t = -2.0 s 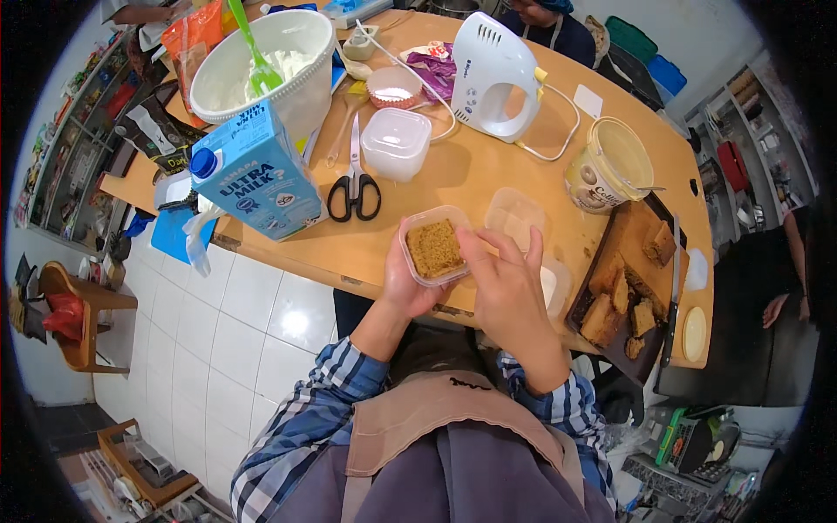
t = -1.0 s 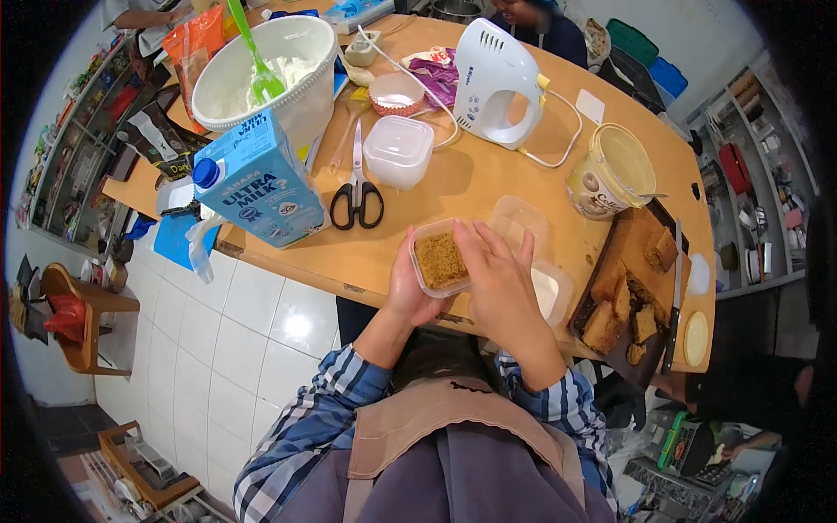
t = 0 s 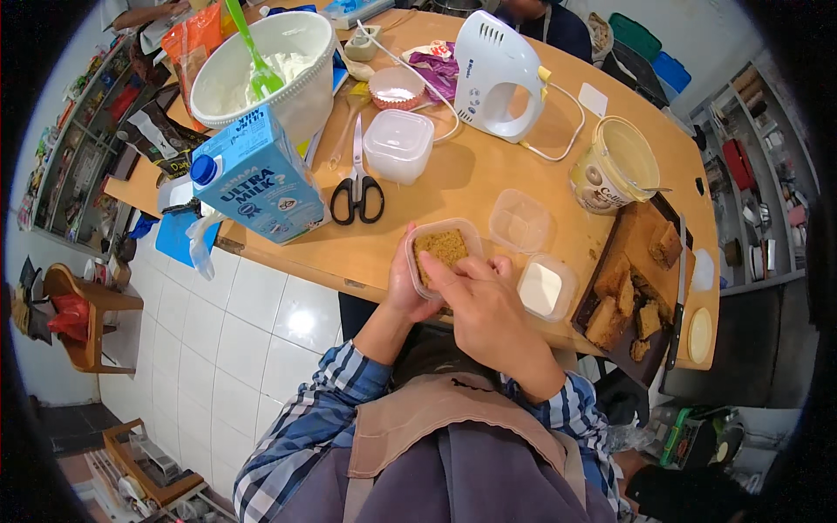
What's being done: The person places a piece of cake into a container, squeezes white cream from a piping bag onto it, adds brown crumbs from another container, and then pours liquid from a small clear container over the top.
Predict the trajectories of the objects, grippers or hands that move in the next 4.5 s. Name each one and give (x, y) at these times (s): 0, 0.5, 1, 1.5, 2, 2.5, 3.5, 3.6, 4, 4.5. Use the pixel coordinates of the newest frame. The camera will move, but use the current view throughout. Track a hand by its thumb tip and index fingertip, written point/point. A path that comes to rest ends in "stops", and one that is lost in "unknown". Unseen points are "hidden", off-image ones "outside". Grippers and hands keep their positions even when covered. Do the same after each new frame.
clear square container with cake: (443, 255) (441, 253) (443, 248) (433, 237) (424, 232) (439, 243) (444, 265) (443, 265) (436, 250) (440, 246)
left hand: (404, 224)/(453, 227) (402, 225)/(454, 227) (408, 224)/(459, 232) (396, 222)/(445, 213) (393, 215)/(445, 216) (390, 230)/(454, 223) (394, 248)/(452, 229) (392, 248)/(451, 229) (386, 237)/(441, 221) (392, 232)/(447, 218)
right hand: (449, 299)/(427, 256) (443, 299)/(429, 239) (433, 285)/(424, 228) (592, 292)/(604, 272) (573, 296)/(584, 283) (513, 301)/(513, 257) (481, 282)/(474, 228) (478, 283)/(470, 230) (566, 279)/(578, 247) (571, 290)/(574, 285)

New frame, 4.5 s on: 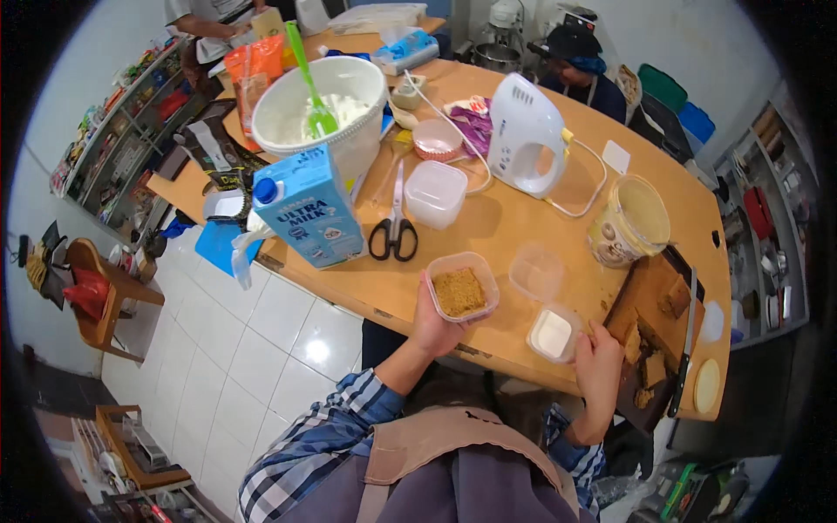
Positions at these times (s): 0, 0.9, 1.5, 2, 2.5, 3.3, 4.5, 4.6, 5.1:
clear square container with cake: (462, 288) (470, 301) (478, 330) (478, 333) stops
small clear container of milk: (555, 332) (578, 318) (525, 314) (507, 309) (506, 299) (503, 301) stops
left hand: (419, 270)/(470, 263) (432, 278)/(483, 279) (455, 288)/(509, 292) (458, 288)/(509, 289) (460, 288)/(506, 286) stops
right hand: (580, 335)/(583, 331) (598, 320)/(597, 301) (557, 302)/(558, 276) (544, 298)/(545, 273) (541, 291)/(543, 262) stops

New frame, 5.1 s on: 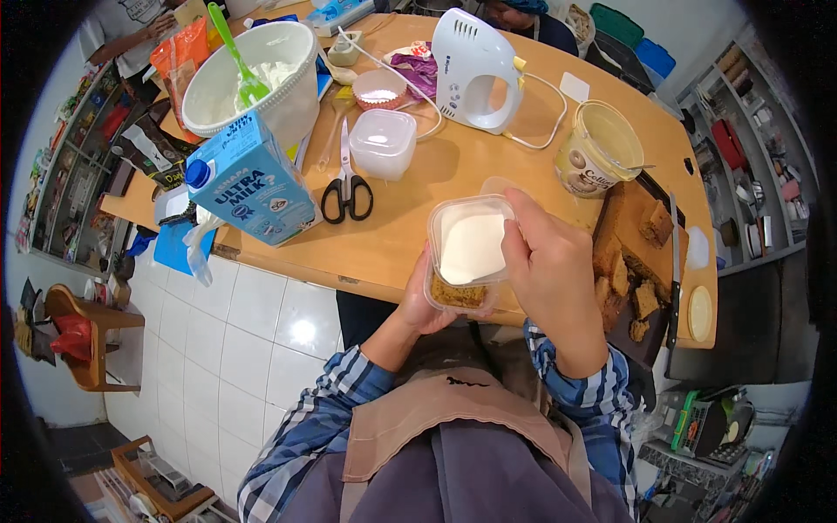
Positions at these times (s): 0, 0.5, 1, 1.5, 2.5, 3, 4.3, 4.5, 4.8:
clear square container with cake: (459, 288) (459, 287) (462, 280) (460, 277) (455, 275) (459, 279) (460, 278) (458, 277) (412, 257)
small clear container of milk: (471, 239) (471, 239) (482, 212) (506, 217) (505, 241) (514, 224) (514, 217) (531, 218) (554, 246)
left hand: (425, 239)/(475, 229) (425, 240)/(477, 230) (423, 239)/(475, 237) (418, 240)/(475, 243) (419, 240)/(477, 240) (418, 242)/(473, 245) (420, 241)/(475, 245) (419, 242)/(473, 246) (358, 239)/(423, 228)
right hand: (512, 229)/(511, 194) (511, 228)/(511, 194) (519, 198)/(519, 170) (543, 210)/(546, 182) (550, 234)/(552, 200) (554, 220)/(556, 193) (552, 216)/(557, 188) (567, 219)/(564, 194) (583, 245)/(573, 229)

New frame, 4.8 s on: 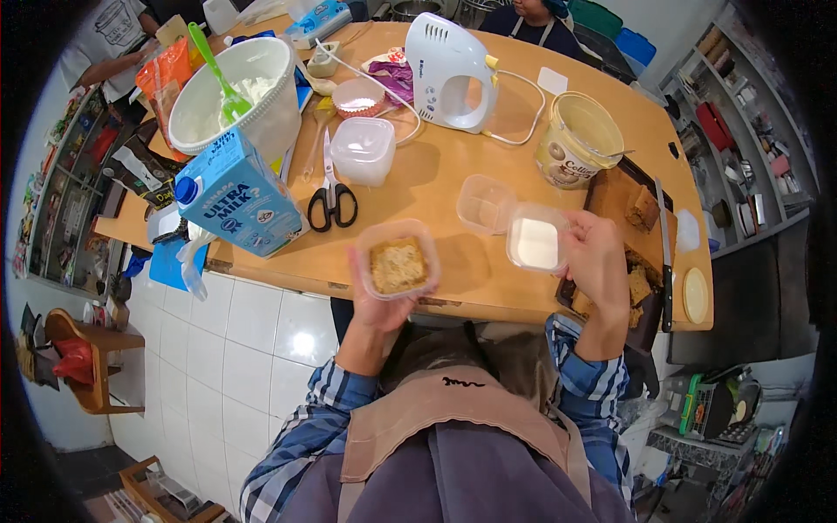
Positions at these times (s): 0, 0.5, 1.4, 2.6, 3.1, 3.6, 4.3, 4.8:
clear square container with cake: (398, 260) (366, 252) (404, 233) (421, 253) (411, 251) stops
piping bag of white cream: (197, 239) (197, 239) (197, 239) (197, 239) (197, 239) (199, 226) (180, 206) (78, 275)
left hand: (344, 247)/(407, 231) (310, 261)/(370, 225) (365, 224)/(411, 211) (370, 237)/(390, 230) (215, 270)/(220, 267) (188, 228)/(198, 229) (174, 188)/(172, 202) (51, 280)/(40, 267)
right hand: (566, 235)/(555, 221) (558, 239)/(558, 241) (591, 221)/(594, 206) (423, 290)/(436, 195) (430, 288)/(427, 224) (440, 307)/(442, 260) (469, 307)/(472, 266) (475, 315)/(480, 277)

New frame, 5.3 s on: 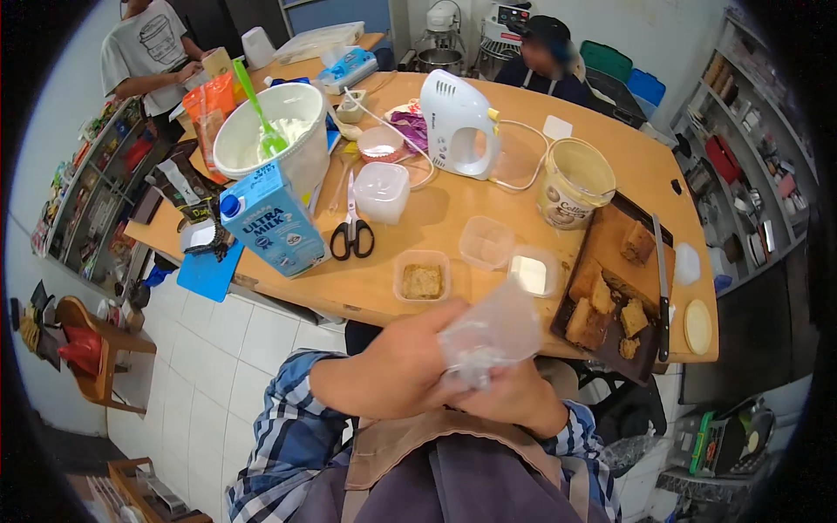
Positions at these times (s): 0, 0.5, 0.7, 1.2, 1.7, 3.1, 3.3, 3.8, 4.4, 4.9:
clear square container with cake: (421, 277) (421, 277) (421, 277) (421, 277) (421, 277) (470, 308) (483, 313) (496, 320) stops
piping bag of white cream: (481, 350) (519, 319) (535, 322) (534, 341) (585, 301) (624, 305) (615, 317) (568, 326) (562, 331) (556, 331)
left hand: (470, 383)/(485, 342) (523, 344)/(508, 269) (524, 370)/(526, 292) (524, 387)/(541, 330) (405, 307)/(379, 260) (483, 343)/(455, 272) (500, 351)/(475, 283) (510, 357)/(487, 288) (512, 359)/(493, 293) (513, 359)/(495, 293)
right hand: (439, 382)/(446, 324) (544, 289)/(523, 289) (572, 291)/(555, 299) (603, 358)/(558, 364) (669, 291)/(638, 308) (720, 319)/(680, 338) (725, 345)/(674, 355) (665, 418)/(612, 377) (654, 433)/(600, 390) (645, 437)/(596, 387)

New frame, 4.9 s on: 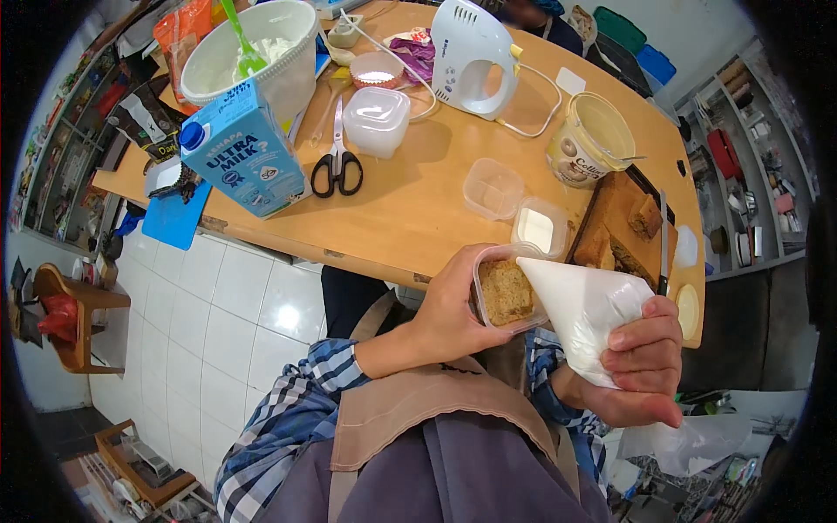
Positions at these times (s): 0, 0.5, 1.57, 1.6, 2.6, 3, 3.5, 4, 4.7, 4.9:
clear square container with cake: (510, 286) (508, 287) (511, 297) (511, 297) (511, 311) (510, 314) (506, 313) stops
piping bag of white cream: (588, 311) (582, 313) (574, 317) (575, 316) (579, 328) (587, 326) (593, 316) (585, 304) (586, 295) (579, 294)
left hand: (517, 326)/(505, 250) (516, 328)/(502, 250) (521, 337)/(511, 256) (521, 338)/(512, 257) (505, 352)/(517, 271) (500, 353)/(516, 274) unknown
right hand: (665, 440)/(621, 379) (663, 443)/(618, 381) (698, 402)/(627, 379) (701, 398)/(629, 378) (729, 349)/(657, 359) (731, 327)/(666, 351) (722, 321)/(659, 337) (703, 320)/(648, 334) (694, 333)/(639, 331) (694, 342)/(634, 332)

